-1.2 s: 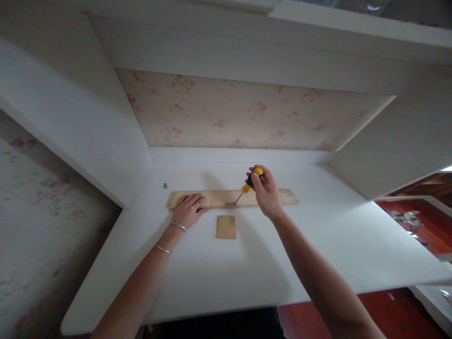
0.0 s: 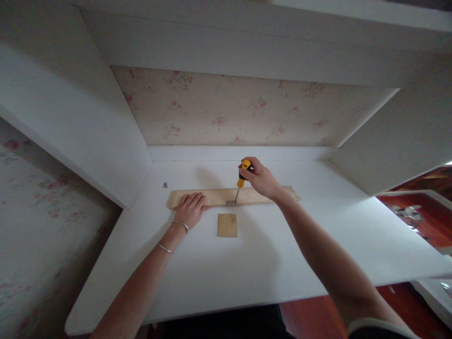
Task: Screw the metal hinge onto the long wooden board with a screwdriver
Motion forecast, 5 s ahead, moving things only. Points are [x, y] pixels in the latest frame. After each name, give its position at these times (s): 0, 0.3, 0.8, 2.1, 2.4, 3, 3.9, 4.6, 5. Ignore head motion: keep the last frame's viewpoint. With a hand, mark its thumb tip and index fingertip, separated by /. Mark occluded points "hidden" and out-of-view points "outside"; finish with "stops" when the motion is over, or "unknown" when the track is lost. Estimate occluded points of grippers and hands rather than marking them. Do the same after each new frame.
right hand: [241, 168]/[241, 163] [230, 167]/[243, 166] [238, 178]/[235, 173] [233, 179]/[246, 173] [235, 181]/[244, 174] [233, 185]/[236, 172] [233, 186]/[234, 170] [239, 187]/[232, 170] [233, 183]/[239, 175]

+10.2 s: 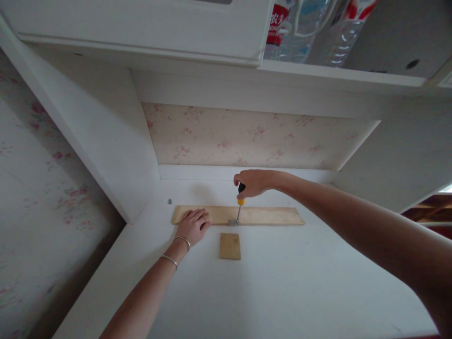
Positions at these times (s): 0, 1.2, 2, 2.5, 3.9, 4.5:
yellow and black screwdriver: [241, 201] [239, 198] [241, 197] [241, 197] [289, 221] [292, 251]
left hand: [209, 222]/[211, 217] [208, 222]/[210, 216] [209, 222]/[211, 215] [208, 222]/[210, 215] [234, 220]/[239, 221] [241, 219]/[239, 223]
right hand: [240, 197]/[237, 187] [241, 197]/[235, 187] [242, 193]/[237, 188] [239, 191]/[241, 189] [302, 228]/[301, 225] [301, 262]/[301, 254]

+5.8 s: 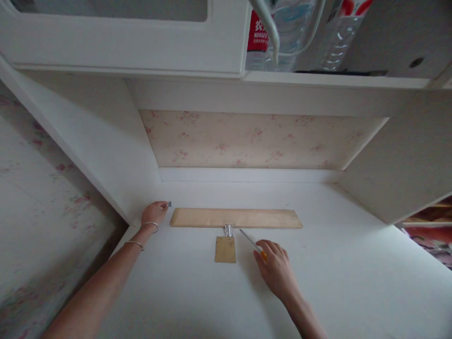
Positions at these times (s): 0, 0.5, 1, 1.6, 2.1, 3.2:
metal hinge: [229, 230] [229, 230] [229, 230] [226, 226] [181, 202] [174, 201]
long wooden board: [235, 218] [235, 218] [235, 218] [235, 218] [237, 218] [232, 202]
left hand: [167, 206]/[168, 205] [166, 206]/[169, 203] [211, 225]/[213, 223] [223, 222]/[223, 225] [178, 202]/[176, 204] [172, 224]/[174, 226]
right hand: [259, 252]/[256, 245] [247, 247]/[244, 244] [250, 251]/[248, 249] [264, 261]/[261, 257] [244, 227]/[241, 224] [219, 207]/[214, 194]

